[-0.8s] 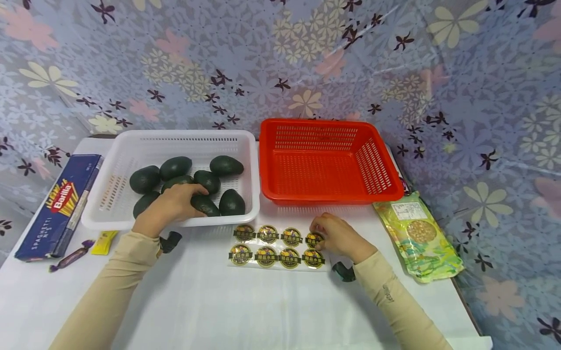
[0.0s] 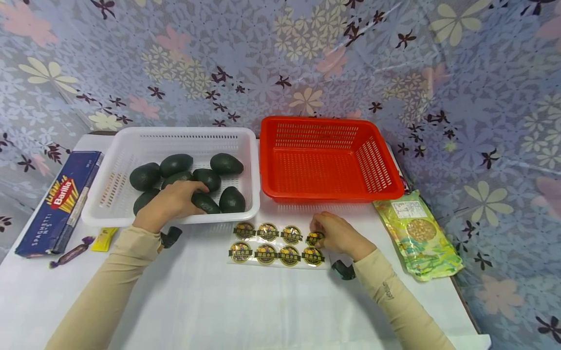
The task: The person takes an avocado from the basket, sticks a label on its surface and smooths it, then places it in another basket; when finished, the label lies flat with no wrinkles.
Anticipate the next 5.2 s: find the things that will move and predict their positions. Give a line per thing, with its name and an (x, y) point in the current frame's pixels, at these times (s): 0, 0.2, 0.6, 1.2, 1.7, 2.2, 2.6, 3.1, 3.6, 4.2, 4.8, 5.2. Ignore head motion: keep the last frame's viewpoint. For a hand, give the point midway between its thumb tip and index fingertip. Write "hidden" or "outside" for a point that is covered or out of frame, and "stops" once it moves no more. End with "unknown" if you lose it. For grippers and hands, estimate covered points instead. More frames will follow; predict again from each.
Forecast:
dark green avocado: (204, 202) (204, 203) (206, 202) (204, 198) (215, 195) (297, 271) (301, 275) (302, 278) (304, 278) (303, 278) (289, 262) (271, 247)
round gold and black label: (316, 239) (314, 238) (315, 238) (315, 238) (315, 238) (316, 238) (316, 237) (316, 237) (318, 234) (320, 230) (319, 223) (314, 220)
left hand: (216, 201) (216, 202) (214, 201) (213, 201) (235, 198) (309, 279) (310, 280) (309, 281) (310, 281) (310, 281) (309, 265) (288, 235)
right hand: (321, 239) (319, 237) (320, 240) (321, 241) (321, 241) (322, 241) (321, 240) (321, 239) (321, 237) (323, 228) (322, 223) (314, 220)

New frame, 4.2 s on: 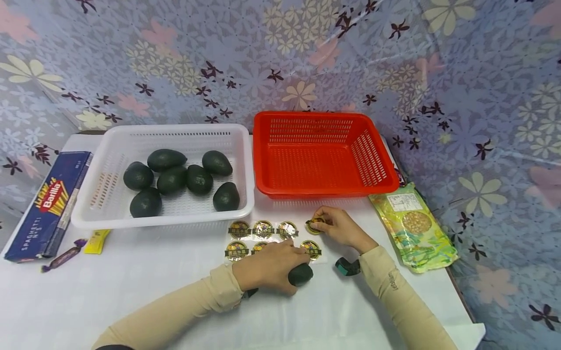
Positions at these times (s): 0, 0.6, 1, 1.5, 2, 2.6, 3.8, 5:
dark green avocado: (299, 274) (284, 259) (266, 245) (261, 230) (260, 223) (259, 220) (255, 219) (252, 239)
round gold and black label: (316, 226) (315, 218) (309, 216) (294, 218) (277, 223) (278, 220) (272, 226) (257, 249)
left hand: (307, 277) (304, 261) (283, 232) (281, 228) (280, 220) (278, 217) (273, 208) (267, 220)
right hand: (319, 224) (317, 219) (309, 216) (297, 212) (285, 213) (286, 211) (279, 217) (283, 246)

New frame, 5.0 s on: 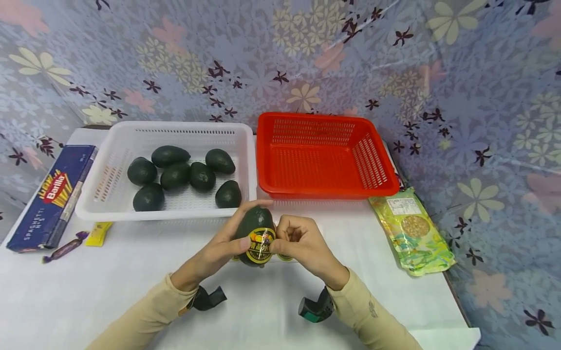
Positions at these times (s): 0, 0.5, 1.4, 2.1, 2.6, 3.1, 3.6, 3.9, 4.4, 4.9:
dark green avocado: (255, 235) (255, 239) (262, 187) (302, 139) (305, 154) (302, 158) (303, 159) (304, 160) (311, 154) (311, 154)
dark green avocado: (228, 194) (228, 194) (228, 194) (228, 194) (229, 195) (229, 194) (225, 183) (218, 166) (233, 212) (259, 252)
round gold and black label: (260, 245) (257, 247) (275, 191) (305, 132) (305, 147) (303, 152) (304, 153) (306, 153) hidden hidden
left hand: (270, 217) (272, 219) (275, 176) (256, 136) (246, 183) (244, 194) (240, 183) (231, 161) (245, 198) (277, 244)
right hand: (285, 244) (287, 247) (272, 194) (307, 139) (309, 153) (308, 158) (311, 154) (315, 152) (307, 214) (312, 248)

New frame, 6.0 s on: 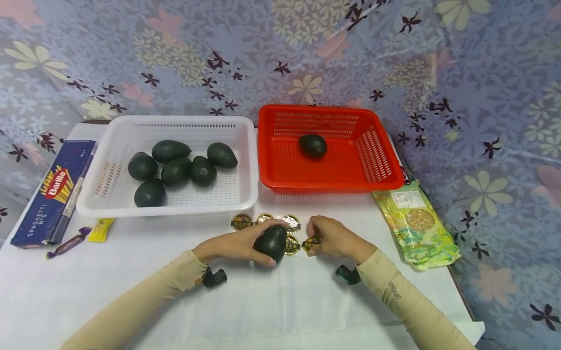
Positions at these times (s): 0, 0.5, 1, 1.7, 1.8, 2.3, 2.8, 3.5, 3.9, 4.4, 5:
dark green avocado: (270, 244) (270, 245) (270, 244) (270, 234) (271, 230) (266, 215) (263, 213) (257, 214) (257, 216) (260, 232) (260, 238)
round gold and black label: (311, 243) (311, 243) (315, 242) (313, 212) (310, 210) (288, 213) (281, 215) (272, 223) (271, 228) (267, 244) (263, 249)
left hand: (289, 243) (288, 242) (289, 242) (287, 229) (287, 224) (284, 213) (282, 211) (282, 206) (280, 206) (280, 215) (277, 218)
right hand: (317, 245) (316, 247) (317, 248) (316, 212) (314, 208) (295, 203) (289, 204) (277, 214) (277, 214) (281, 221) (283, 229)

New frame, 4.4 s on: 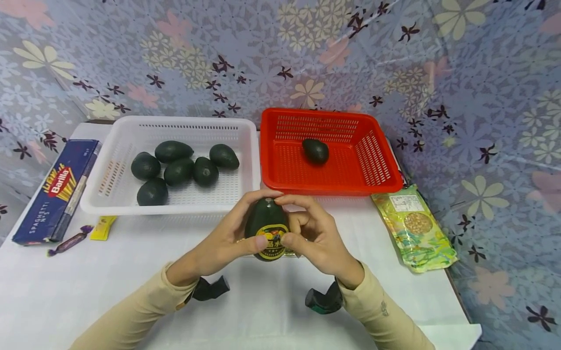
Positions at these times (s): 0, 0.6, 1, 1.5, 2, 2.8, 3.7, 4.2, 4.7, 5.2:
dark green avocado: (266, 228) (266, 234) (267, 215) (274, 194) (339, 137) (342, 155) (347, 158) (350, 153) stops
dark green avocado: (205, 172) (205, 172) (205, 172) (205, 172) (205, 172) (207, 173) (209, 178) (215, 163) (247, 221) (259, 240)
round gold and black label: (272, 241) (268, 246) (270, 224) (285, 198) (344, 136) (340, 147) (347, 155) (352, 161) stops
left hand: (284, 214) (281, 217) (281, 197) (290, 184) (252, 133) (224, 166) (225, 181) (227, 161) (266, 222) (274, 243)
right hand: (285, 219) (287, 226) (288, 207) (280, 192) (338, 137) (343, 152) (347, 145) (322, 193) (309, 227) (300, 226)

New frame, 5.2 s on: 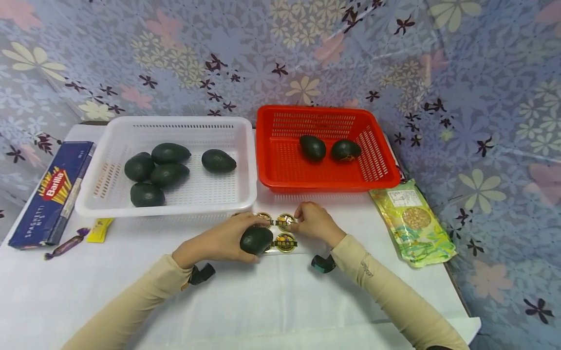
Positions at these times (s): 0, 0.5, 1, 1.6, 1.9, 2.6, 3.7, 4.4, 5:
dark green avocado: (256, 240) (257, 243) (257, 244) (257, 238) (263, 236) (260, 217) (258, 222) (258, 231) (262, 193)
round gold and black label: (286, 223) (284, 222) (283, 222) (287, 219) (288, 213) (271, 222) (263, 230) (264, 234) (272, 193)
left hand: (271, 242) (271, 246) (270, 248) (278, 238) (278, 231) (278, 218) (277, 205) (273, 210) (271, 180)
right hand: (298, 224) (296, 224) (297, 223) (302, 218) (304, 212) (289, 219) (281, 222) (284, 228) (271, 198)

